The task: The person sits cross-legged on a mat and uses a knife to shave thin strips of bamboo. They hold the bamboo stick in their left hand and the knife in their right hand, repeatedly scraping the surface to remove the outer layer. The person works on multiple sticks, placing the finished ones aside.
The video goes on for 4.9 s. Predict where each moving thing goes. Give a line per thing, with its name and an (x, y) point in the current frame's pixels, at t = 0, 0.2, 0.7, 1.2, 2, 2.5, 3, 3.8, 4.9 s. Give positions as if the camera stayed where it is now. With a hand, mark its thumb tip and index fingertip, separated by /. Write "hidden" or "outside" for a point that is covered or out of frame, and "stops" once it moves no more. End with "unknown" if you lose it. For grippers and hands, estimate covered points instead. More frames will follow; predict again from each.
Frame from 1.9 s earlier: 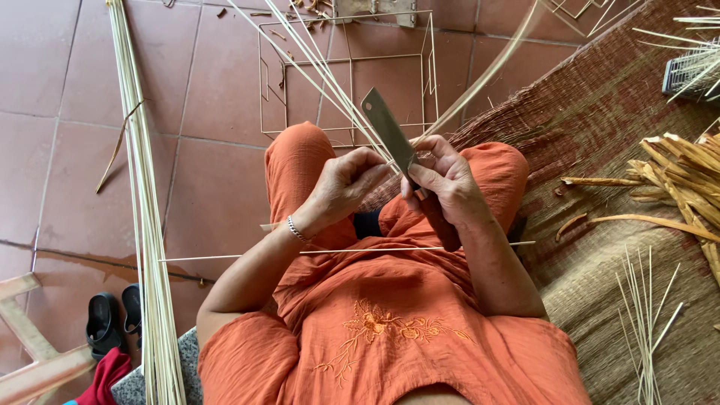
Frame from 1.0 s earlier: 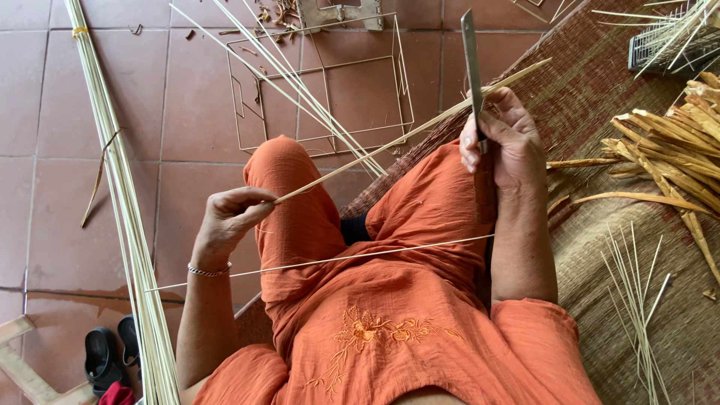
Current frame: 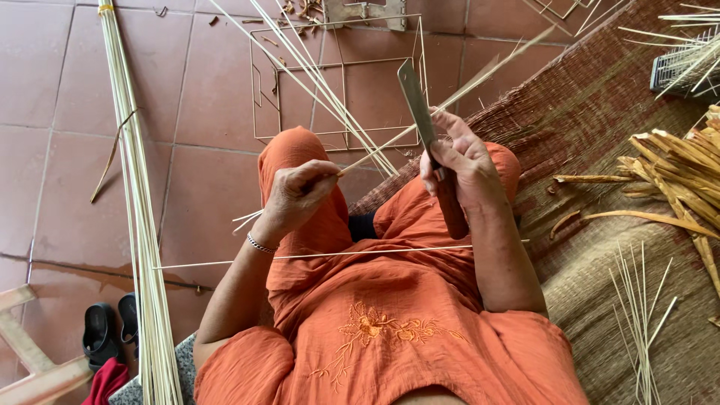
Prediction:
cleaver knife with wooden handle: (432, 149) (434, 149) (497, 119) (581, 120) (406, 172) (400, 172) (440, 154) (562, 127) (386, 165)
bunch of thin split bamboo strips: (399, 135) (405, 137) (416, 138) (377, 143) (374, 151) (374, 147) (416, 136) (278, 99) (374, 137)
left hand: (332, 180)/(336, 172) (333, 181)/(339, 173) (303, 189)/(309, 184) (291, 181)/(295, 175) (356, 170)/(361, 150) (364, 165)/(359, 146) (344, 168)/(350, 165) (248, 119)/(248, 125) (326, 156)/(333, 149)
right hand: (435, 139)/(425, 114) (440, 142)/(427, 117) (505, 118)/(487, 102) (605, 88)/(584, 83) (409, 159)/(395, 146) (401, 159)/(386, 141) (443, 144)/(432, 124) (581, 109)/(569, 83) (392, 160)/(378, 136)

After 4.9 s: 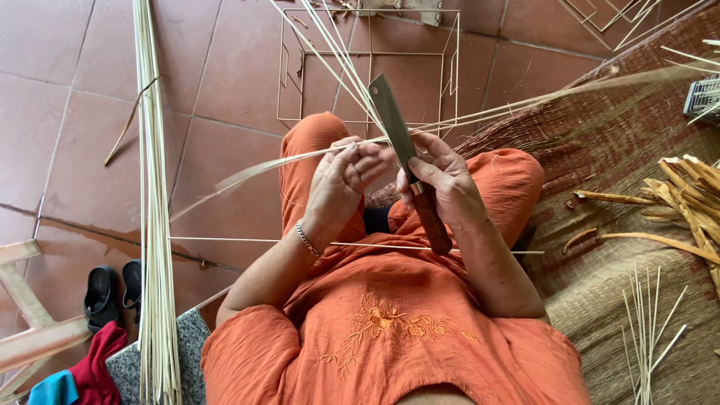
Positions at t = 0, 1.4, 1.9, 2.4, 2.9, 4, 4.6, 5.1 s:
cleaver knife with wooden handle: (408, 163) (556, 154) (420, 174) (473, 151) (540, 167) (337, 85) (367, 48) (516, 121)
bunch of thin split bamboo strips: (399, 134) (348, 133) (410, 146) (398, 154) (331, 141) outside outside outside
bunch of three pale bamboo sticks: (335, 62) (335, 62) (335, 62) (335, 62) (335, 62) (287, 17) outside (435, 7)
left hand: (349, 148)/(356, 142) (313, 142)/(315, 139) (376, 157)/(380, 155) (352, 168)/(356, 164) (313, 145)/(315, 143) (183, 34)/(180, 35) (182, 18)/(180, 14) (274, 27)/(267, 19)
right hand: (415, 159)/(403, 133) (587, 121)/(582, 100) (423, 164)/(410, 136) (481, 144)/(469, 122) (572, 128)/(558, 108) (330, 95)/(340, 82) (363, 61)/(370, 64) (484, 122)/(484, 113)

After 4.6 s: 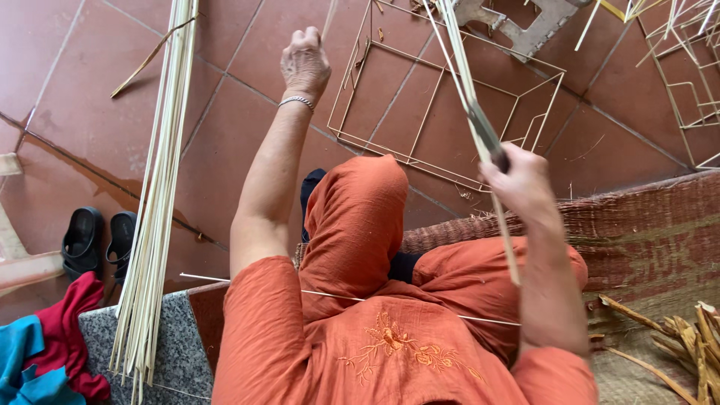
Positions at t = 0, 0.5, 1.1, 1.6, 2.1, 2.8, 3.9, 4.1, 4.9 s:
cleaver knife with wooden handle: (495, 155) (634, 310) (709, 398) outside outside (598, 395) (547, 360) (544, 361) (541, 355)
bunch of thin split bamboo strips: (331, 16) (418, 42) (473, 109) (460, 231) stops
bunch of three pale bamboo sticks: (467, 90) (594, 166) outside (654, 370) (668, 356) stops
single pale bamboo stick: (377, 301) (377, 301) (377, 301) (427, 287) (400, 249) (379, 260) (415, 309) (412, 311) (402, 312)
left hand: (316, 45)/(316, 41) (394, 75)/(391, 66) (450, 136)/(450, 123) (479, 334)/(474, 325) (463, 307)/(469, 295) (501, 322)/(500, 315) (477, 348)/(481, 345) (473, 348)/(476, 347) (469, 349)/(471, 347)
right hand: (486, 165)/(490, 169) (596, 290)/(599, 281) (680, 375)/(685, 378) outside outside/(694, 374) (629, 402)/(607, 332) (551, 367)/(556, 345) (550, 369)/(555, 347) (548, 361)/(551, 343)

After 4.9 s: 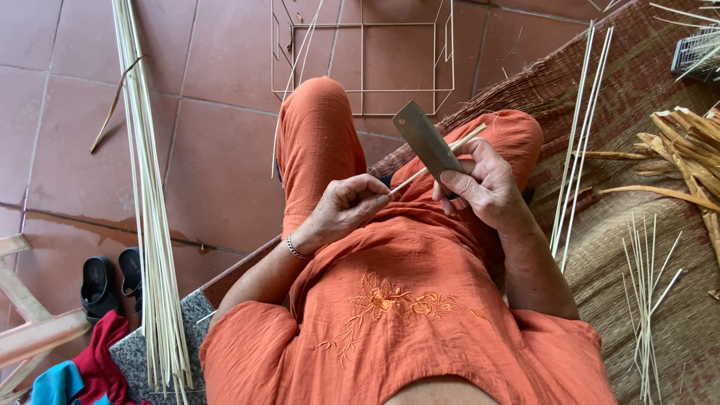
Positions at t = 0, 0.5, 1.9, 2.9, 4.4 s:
cleaver knife with wooden handle: (443, 171) (532, 136) (444, 164) (495, 129) (552, 130)
single pale bamboo stick: (349, 219) (327, 225) (344, 224) (349, 207) (346, 149)
left hand: (384, 200)/(388, 199) (367, 199)/(370, 201) (379, 198)/(384, 198) (382, 190)/(385, 190) (314, 156)/(317, 157)
right hand: (449, 172)/(449, 157) (532, 122)/(534, 86) (446, 166)/(466, 130) (494, 141)/(494, 126) (574, 117)/(548, 95)

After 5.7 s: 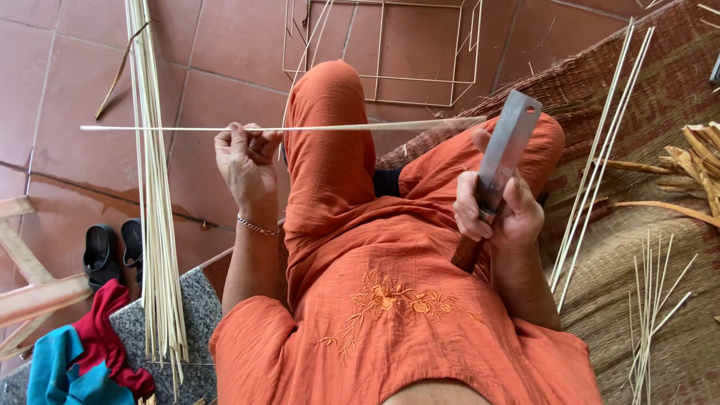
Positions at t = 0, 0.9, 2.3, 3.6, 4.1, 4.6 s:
cleaver knife with wooden handle: (493, 186) (471, 192) (464, 192) (460, 195) (456, 191) (467, 195)
single pale bamboo stick: (281, 128) (353, 134) (341, 158) (338, 160) (327, 159) (328, 145)
left hand: (230, 125)/(237, 128) (337, 143)/(336, 155) (428, 158)/(429, 155) (431, 165)/(431, 163) (432, 167)/(431, 159) (411, 167)/(405, 163)
right hand: (520, 181)/(480, 133) (492, 177)/(464, 147) (488, 181)/(448, 146) (485, 184)/(449, 149) (478, 180)/(447, 143) (492, 193)/(428, 164)

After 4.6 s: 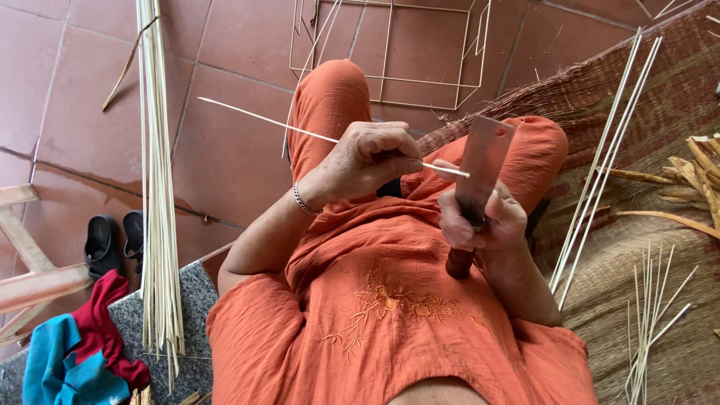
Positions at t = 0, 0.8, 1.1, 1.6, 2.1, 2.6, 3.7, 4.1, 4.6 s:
cleaver knife with wooden handle: (476, 197) (453, 192) (463, 193) (448, 192) (468, 189) (446, 188) outside outside (653, 56)
single pale bamboo stick: (338, 141) (347, 156) (336, 153) (360, 161) (370, 151) (411, 160) outside outside (649, 33)
left hand: (421, 167)/(414, 162) (434, 172)/(428, 166) (411, 163)/(406, 158) (433, 167)/(424, 164) (393, 155)/(386, 154) (426, 165)/(424, 157) (450, 114)/(451, 104) (511, 125)/(513, 156) (562, 85)/(584, 85)
right hand: (502, 196)/(437, 164) (474, 186)/(434, 175) (491, 181)/(431, 157) (472, 182)/(424, 181) (494, 171)/(436, 150) (472, 176)/(430, 166) outside outside (643, 60)/(686, 5)

